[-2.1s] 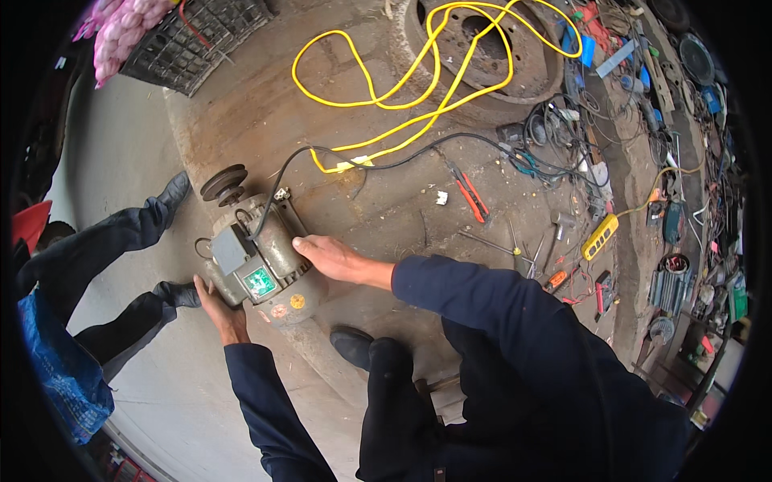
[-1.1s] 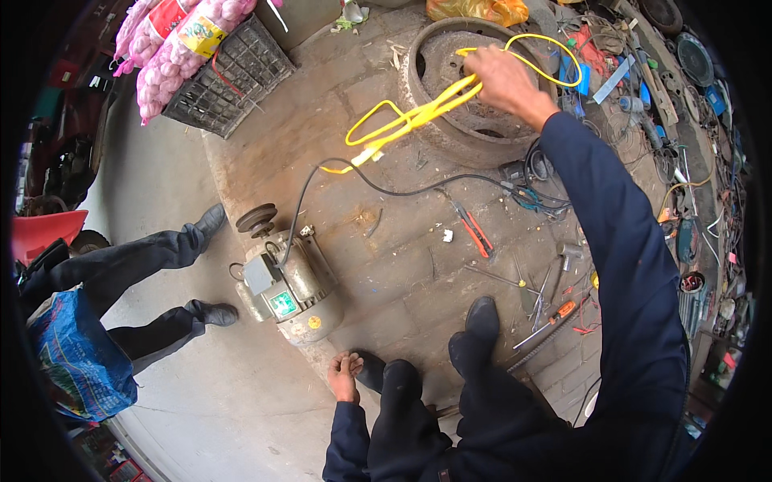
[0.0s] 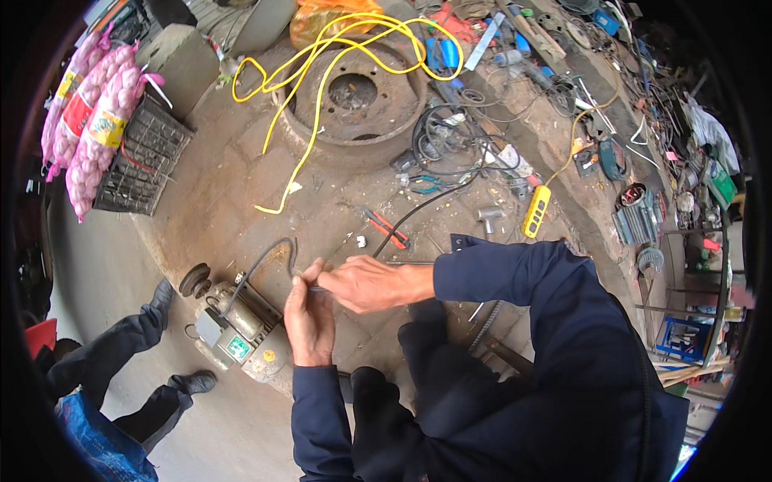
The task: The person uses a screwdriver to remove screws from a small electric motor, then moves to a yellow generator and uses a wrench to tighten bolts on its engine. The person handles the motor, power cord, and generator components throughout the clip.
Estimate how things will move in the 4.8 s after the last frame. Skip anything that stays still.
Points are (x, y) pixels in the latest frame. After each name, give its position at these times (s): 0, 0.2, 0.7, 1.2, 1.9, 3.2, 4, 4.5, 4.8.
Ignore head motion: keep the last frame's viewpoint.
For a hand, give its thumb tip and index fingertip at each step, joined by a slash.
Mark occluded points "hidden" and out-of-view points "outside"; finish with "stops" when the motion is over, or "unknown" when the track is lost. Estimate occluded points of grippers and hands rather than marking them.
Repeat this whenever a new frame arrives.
black power cord with plug: (362, 259) (351, 268) (396, 258) (516, 222) (474, 220) (428, 311) (482, 295) stops
left hand: (292, 287)/(310, 276) (191, 355)/(204, 366) (170, 422)/(173, 412) (441, 304)/(366, 274) (221, 424)/(245, 410) (374, 336)/(368, 341) (428, 353)/(418, 354) (432, 352)/(424, 352) (431, 355)/(427, 353)
right hand: (342, 288)/(339, 279) (455, 198)/(453, 194) (647, 1)/(649, 8) (629, 177)/(631, 152) (584, 168)/(585, 159) (562, 238)/(563, 241) (538, 233)/(540, 229) (540, 231)/(541, 227) (537, 225)/(539, 222)

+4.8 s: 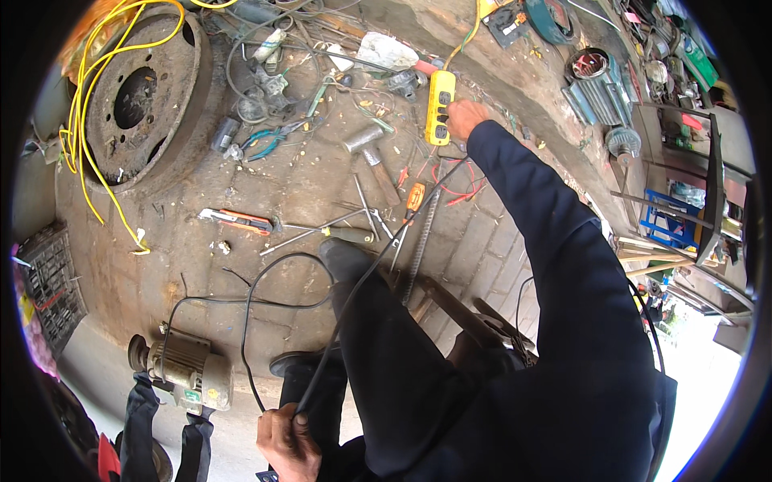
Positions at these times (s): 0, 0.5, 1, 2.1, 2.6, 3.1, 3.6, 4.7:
black power cord with plug: (359, 283) (360, 337) (369, 322) hidden hidden (231, 387) (230, 458) (142, 355)
left hand: (296, 414)/(296, 406) (318, 414)/(310, 408) (320, 410)/(312, 411) unknown
right hand: (452, 124)/(453, 117) (453, 115)/(454, 110) (458, 110)/(450, 99) unknown

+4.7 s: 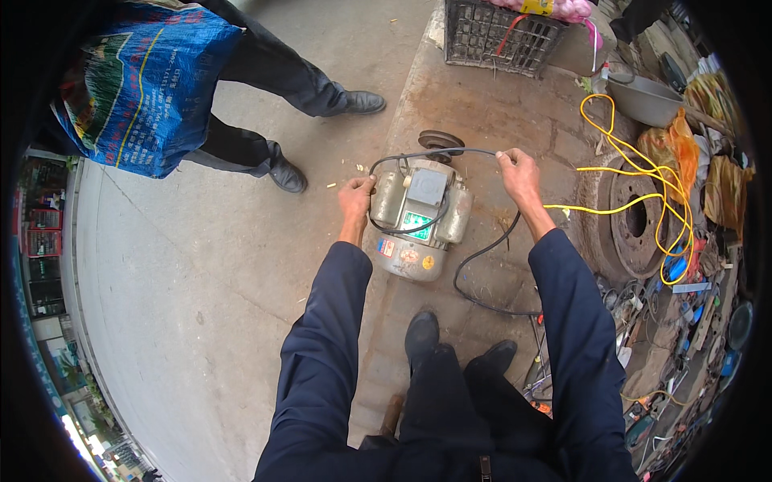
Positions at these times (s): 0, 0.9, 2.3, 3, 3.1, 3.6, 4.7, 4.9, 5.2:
black power cord with plug: (440, 151) (426, 230) (428, 160) (439, 327) (447, 318) (402, 146) (431, 254) (414, 235) (413, 248)
left hand: (373, 177)/(372, 184) (373, 226)/(374, 220) (381, 222)/(377, 223) (429, 317)/(445, 310) (415, 307)/(420, 302) (365, 209)/(367, 218) (421, 299)/(441, 274) (410, 259)/(412, 245) (400, 218)/(389, 216)
right hand: (499, 153)/(504, 159) (463, 252)/(466, 252) (452, 156)/(453, 155) (446, 341)/(452, 338) (479, 338)/(486, 332) (477, 122)/(488, 124) (423, 302)/(430, 298) (408, 253)/(409, 266) (425, 230)/(426, 226)

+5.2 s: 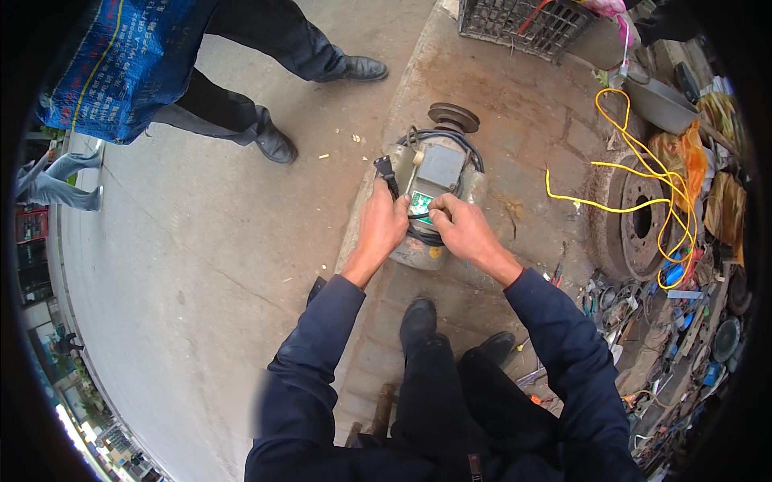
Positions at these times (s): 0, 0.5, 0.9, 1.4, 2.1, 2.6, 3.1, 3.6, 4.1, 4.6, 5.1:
red utility knife: (556, 275) (556, 275) (556, 275) (556, 275) (556, 275) (556, 275) (558, 289) (542, 344) (525, 383) hidden hidden
left hand: (406, 197)/(393, 193) (412, 183)/(399, 178) (410, 190)/(401, 189) (415, 211)/(403, 190) (602, 307)/(606, 255) (612, 410)/(618, 388) (589, 397)/(590, 372) (590, 404)/(591, 382) (592, 426)/(599, 410) (639, 360)/(647, 321) unknown
right hand: (435, 212)/(435, 208) (443, 229)/(442, 219) (447, 228)/(447, 220) (464, 238)/(463, 230) (620, 324)/(590, 287) (555, 317)/(555, 316) (538, 296)/(548, 295) (524, 332)/(533, 330) (548, 365)/(561, 371) (564, 303)/(543, 301) (686, 360)/(665, 376)

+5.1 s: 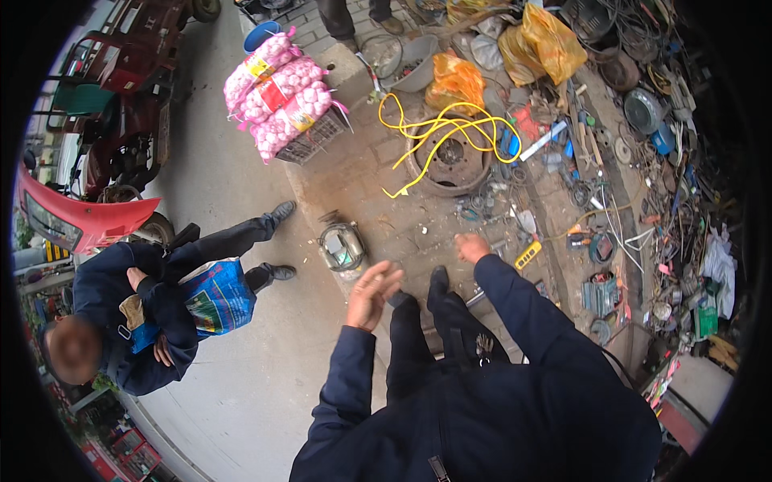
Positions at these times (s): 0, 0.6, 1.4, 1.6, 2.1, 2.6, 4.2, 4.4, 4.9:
metal T-handle socket wrench: hidden hidden (479, 240) (482, 252) (527, 290) (454, 261) (213, 79) (217, 71) (224, 74)
left hand: (371, 279)/(383, 269) (340, 325)/(340, 325) (441, 277)/(442, 276) (441, 278)/(441, 279) (430, 300)/(432, 299) (449, 277)/(448, 275) (201, 249)/(207, 250) (202, 253)/(206, 255) (163, 170)/(164, 171)
right hand: (457, 239)/(459, 249) (523, 339)/(525, 344) (480, 245)/(482, 242) (480, 251)/(483, 246) (544, 300)/(541, 300) (461, 213)/(459, 216) (208, 79)/(202, 83) (210, 71)/(203, 76) (216, 75)/(213, 81)

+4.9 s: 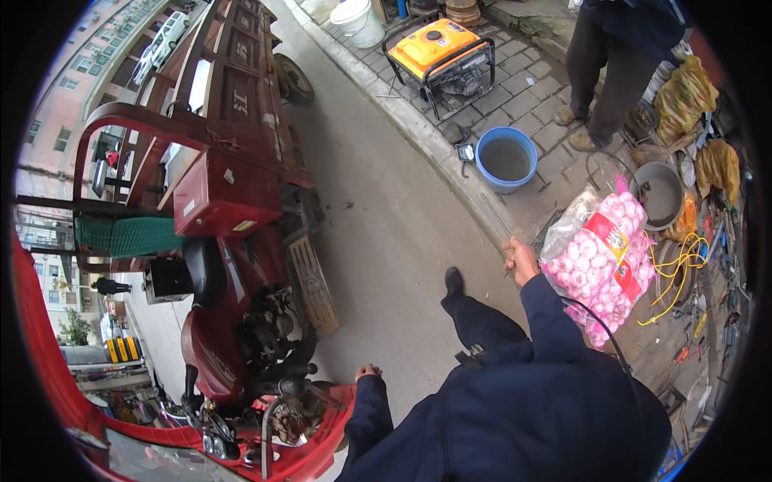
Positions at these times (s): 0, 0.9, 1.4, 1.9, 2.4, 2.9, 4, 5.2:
metal T-handle socket wrench: (503, 229) (414, 186) (417, 177) (427, 191) (418, 173) stops
silver engine valve cover: (466, 153) (466, 153) (466, 153) (466, 153) (466, 153) (468, 150) (441, 139) (405, 84)
left hand: (371, 367)/(370, 366) (369, 154)/(369, 157) (418, 116)/(416, 113) (415, 119)/(414, 115) (420, 129)/(420, 126) (416, 127)/(418, 121) (415, 133)/(428, 122) (400, 87)/(405, 83)
right hand: (512, 238)/(502, 247) (415, 189)/(419, 193) (426, 185)/(430, 189) (440, 202)/(446, 205) (429, 138)/(430, 145) (456, 147)/(471, 143) (432, 142)/(444, 133) (407, 93)/(406, 96)

